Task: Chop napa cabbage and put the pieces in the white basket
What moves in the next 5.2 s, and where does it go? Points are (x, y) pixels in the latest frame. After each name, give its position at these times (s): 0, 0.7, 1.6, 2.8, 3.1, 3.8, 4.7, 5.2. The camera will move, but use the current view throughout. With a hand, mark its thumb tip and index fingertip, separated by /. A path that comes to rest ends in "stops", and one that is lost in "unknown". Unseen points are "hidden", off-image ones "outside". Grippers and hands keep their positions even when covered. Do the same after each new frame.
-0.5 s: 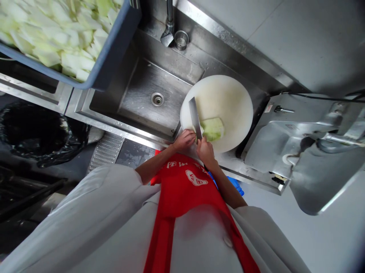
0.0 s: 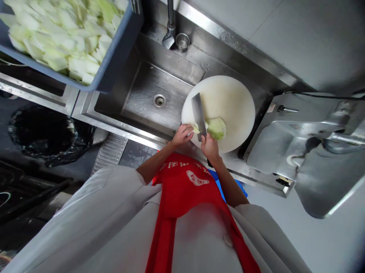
steel cleaver with black handle: (199, 116) (204, 114) (192, 117) (190, 116) (194, 116) (185, 118) (219, 97) (227, 161)
left hand: (193, 134)/(193, 131) (195, 129)/(195, 127) (195, 136)/(196, 135) (194, 136)/(196, 135) (196, 135)/(196, 136) (202, 151)/(213, 131) (109, 66)/(114, 50) (204, 147)/(210, 130)
right hand: (203, 137)/(203, 139) (207, 136)/(208, 137) (201, 138)/(202, 137) (198, 137)/(199, 137) (203, 135)/(204, 137) (202, 140)/(204, 133) (213, 116)/(216, 121) (220, 170)/(216, 177)

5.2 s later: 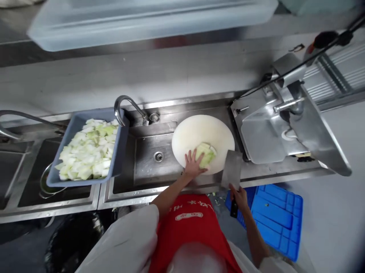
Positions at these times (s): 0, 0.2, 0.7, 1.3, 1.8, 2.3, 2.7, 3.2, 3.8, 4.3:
steel cleaver with black handle: (232, 173) (224, 168) (213, 170) (176, 169) (86, 150) (92, 163) (192, 170) (220, 174) (195, 161) (123, 164)
large bunch of pale green cabbage slices: (205, 154) (205, 156) (209, 152) (170, 150) (95, 158) hidden hidden hidden hidden hidden
few white cabbage pieces: hidden hidden (202, 141) (202, 141) (202, 141) (202, 141) (202, 141) (204, 142) (195, 148) (101, 148)
left hand: (208, 173)/(203, 156) (209, 167)/(203, 152) (216, 161)/(213, 149) (177, 159)/(169, 146) (81, 147)/(79, 141) (79, 145)/(79, 139) (109, 145)/(115, 140) (204, 145)/(207, 142) (200, 156)/(197, 147) (112, 152)/(107, 148)
right hand: (230, 184)/(234, 194) (221, 179)/(222, 187) (209, 171)/(211, 175) (171, 178)/(176, 179) (90, 163)/(93, 162) (101, 177)/(110, 176) (184, 185)/(194, 193) (216, 186)/(219, 194) (191, 173)/(192, 176) (127, 176)/(130, 174)

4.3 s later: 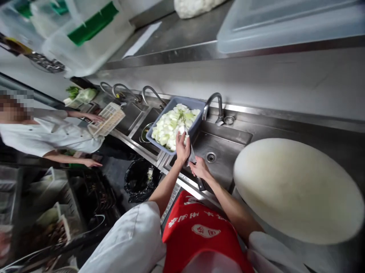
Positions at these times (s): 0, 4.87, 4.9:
steel cleaver with black handle: (191, 152) (220, 188) (224, 190)
left hand: (188, 138)/(186, 132) (172, 127)/(176, 124) (172, 126)/(176, 124)
right hand: (189, 163)/(192, 164) (217, 198)/(214, 213) (222, 201)/(219, 214)

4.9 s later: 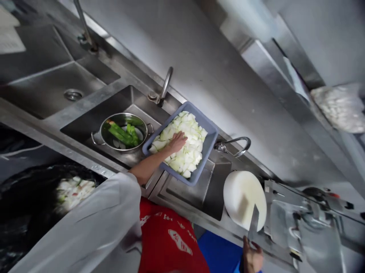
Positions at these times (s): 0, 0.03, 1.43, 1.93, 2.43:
steel cleaver with black handle: (254, 224) (254, 225) (253, 207) stops
left hand: (183, 143)/(187, 140) (183, 142)/(187, 140) (197, 134)/(194, 128) (187, 132)/(186, 127) (184, 164)/(185, 154)
right hand: (247, 232)/(247, 245) (248, 232)/(248, 245) (187, 179)/(186, 175) (189, 176)/(189, 174) (192, 177)/(191, 175)

